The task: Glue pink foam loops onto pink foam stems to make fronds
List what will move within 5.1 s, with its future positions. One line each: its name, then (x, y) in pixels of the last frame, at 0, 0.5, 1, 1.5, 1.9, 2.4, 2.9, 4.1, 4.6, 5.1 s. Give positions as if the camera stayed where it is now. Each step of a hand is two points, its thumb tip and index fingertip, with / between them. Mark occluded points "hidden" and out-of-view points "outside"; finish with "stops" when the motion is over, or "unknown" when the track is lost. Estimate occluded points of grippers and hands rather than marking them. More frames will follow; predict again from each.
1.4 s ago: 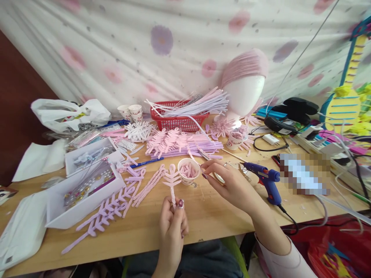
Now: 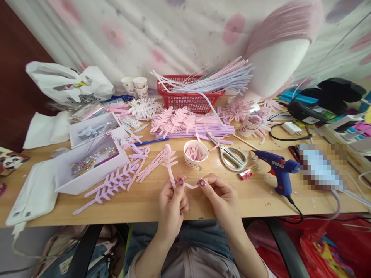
pink frond with looped stem: (169, 164) (170, 167) (171, 167) (166, 167) (168, 165) (182, 162) (185, 163) (188, 163) stops
short pink foam strip: (192, 186) (192, 187) (192, 189) (191, 187) (191, 187) (193, 176) (186, 169) stops
left hand: (183, 177)/(185, 183) (184, 181)/(184, 189) (186, 180)/(186, 192) (183, 178)/(184, 188) (185, 178)/(185, 185) (185, 178)/(187, 188) (187, 179)/(188, 189) (185, 182)/(189, 192) stops
right hand: (199, 180)/(199, 187) (199, 180)/(199, 190) (198, 180)/(199, 189) (198, 182)/(197, 188) (198, 183)/(198, 187) (202, 172)/(201, 176) (197, 166)/(195, 171) (197, 165)/(196, 172) (203, 163)/(198, 163) (201, 167)/(199, 165)

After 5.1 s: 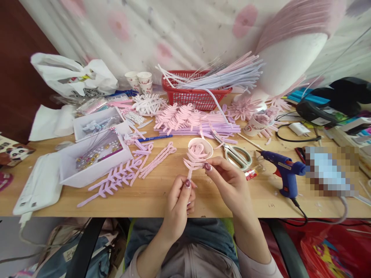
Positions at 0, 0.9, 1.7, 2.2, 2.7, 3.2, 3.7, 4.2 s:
pink frond with looped stem: (193, 161) (206, 174) (206, 173) (207, 173) (202, 171) (194, 163) (195, 164) (197, 163)
short pink foam strip: (192, 168) (202, 178) (202, 177) (203, 178) (198, 175) (194, 170) (195, 170) (197, 169)
left hand: (190, 179)/(192, 190) (195, 188)/(195, 202) (195, 188)/(195, 200) (195, 188)/(196, 201) (193, 185)/(194, 197) (192, 182)/(194, 192) stops
right hand: (206, 165)/(203, 163) (218, 184)/(198, 156) (216, 180)/(204, 154) (217, 181)/(204, 153) (212, 187)/(196, 157) (205, 170)/(205, 168) (205, 171)/(205, 172) (206, 170)/(205, 172)

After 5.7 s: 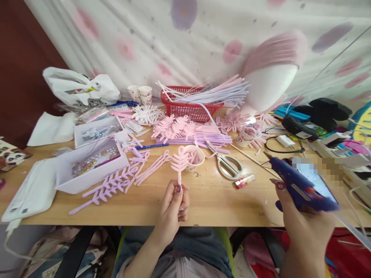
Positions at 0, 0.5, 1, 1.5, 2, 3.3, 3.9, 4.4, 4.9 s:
blue hot glue gun: (299, 189) (227, 207) (224, 205) (224, 207) (226, 206) (274, 178) stops
right hand: (274, 186)/(278, 189) (214, 211)/(214, 209) (209, 205)/(215, 212) (208, 207)/(216, 213) (214, 207)/(218, 208) unknown

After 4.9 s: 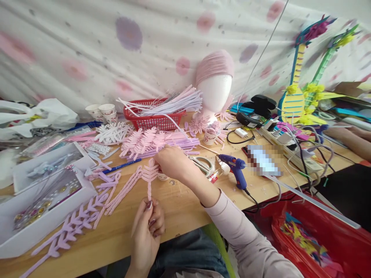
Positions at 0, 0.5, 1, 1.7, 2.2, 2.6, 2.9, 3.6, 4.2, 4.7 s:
pink frond with looped stem: (150, 175) (139, 178) (140, 178) (132, 181) (120, 187) (126, 186) (125, 185) (127, 184) (121, 188) (146, 180)
short pink foam strip: hidden hidden (161, 161) (163, 210) (166, 211) (166, 210) (167, 208) (170, 206) (171, 205) (177, 194)
left hand: (155, 200)/(156, 207) (150, 198)/(149, 218) (152, 199)/(150, 219) (162, 200)/(151, 215) (160, 201)/(146, 217) (162, 201)/(148, 215) (161, 200)/(148, 214) (162, 199)/(149, 214) (163, 199)/(146, 215) (150, 198)/(164, 215)
right hand: (161, 163)/(160, 166) (164, 164)/(164, 170) (166, 156)/(166, 161) (165, 204)/(167, 202) (170, 203)/(173, 204) (170, 204)/(174, 210) (172, 203)/(176, 209) (176, 201)/(179, 208) (178, 200)/(179, 206) (185, 190)/(185, 194)

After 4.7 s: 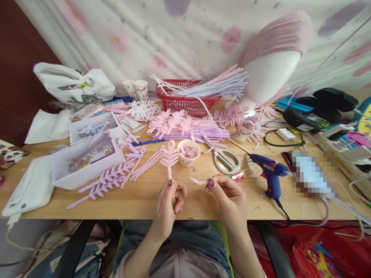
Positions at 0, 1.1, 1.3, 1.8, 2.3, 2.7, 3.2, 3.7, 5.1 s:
pink frond with looped stem: (170, 160) (178, 162) (179, 162) (179, 163) (175, 162) (174, 159) (185, 164) (196, 175) (186, 164)
short pink foam strip: (199, 182) (177, 170) (177, 170) (177, 170) (174, 169) (173, 166) (183, 170) (192, 181) (185, 171)
left hand: (172, 178)/(182, 197) (178, 181)/(185, 200) (178, 182)/(184, 200) (179, 182)/(185, 200) (174, 179)/(175, 197) (172, 178)/(175, 191) (179, 179)/(178, 194) (184, 189)/(181, 203) (181, 183)/(183, 197)
right hand: (209, 180)/(208, 185) (187, 167)/(186, 172) (187, 167)/(187, 173) (187, 167)/(187, 172) (185, 177)/(183, 175) (185, 173)/(184, 169) (189, 175)/(189, 162) (208, 192)/(189, 162) (194, 174)/(194, 174)

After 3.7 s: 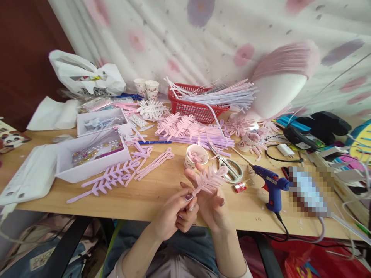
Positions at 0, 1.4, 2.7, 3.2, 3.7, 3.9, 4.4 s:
pink frond with looped stem: (206, 181) (195, 169) (195, 167) (189, 164) (189, 160) (189, 160) (193, 163)
short pink foam strip: (201, 186) (193, 176) hidden hidden hidden hidden hidden
blue hot glue gun: (272, 185) (272, 185) (272, 185) (271, 181) (288, 213) (241, 211) (227, 208)
left hand: (193, 194)/(188, 208) (189, 188)/(189, 201) (189, 186)/(190, 200) (188, 186)/(187, 198) (192, 184)/(191, 195) (191, 184)/(190, 197) (190, 185)/(190, 199)
right hand: (220, 199)/(198, 167) (204, 180)/(203, 179) (229, 198)/(234, 207) (260, 182)/(262, 185) (270, 202)/(255, 201) (234, 220)/(221, 212) (212, 211)/(217, 214)

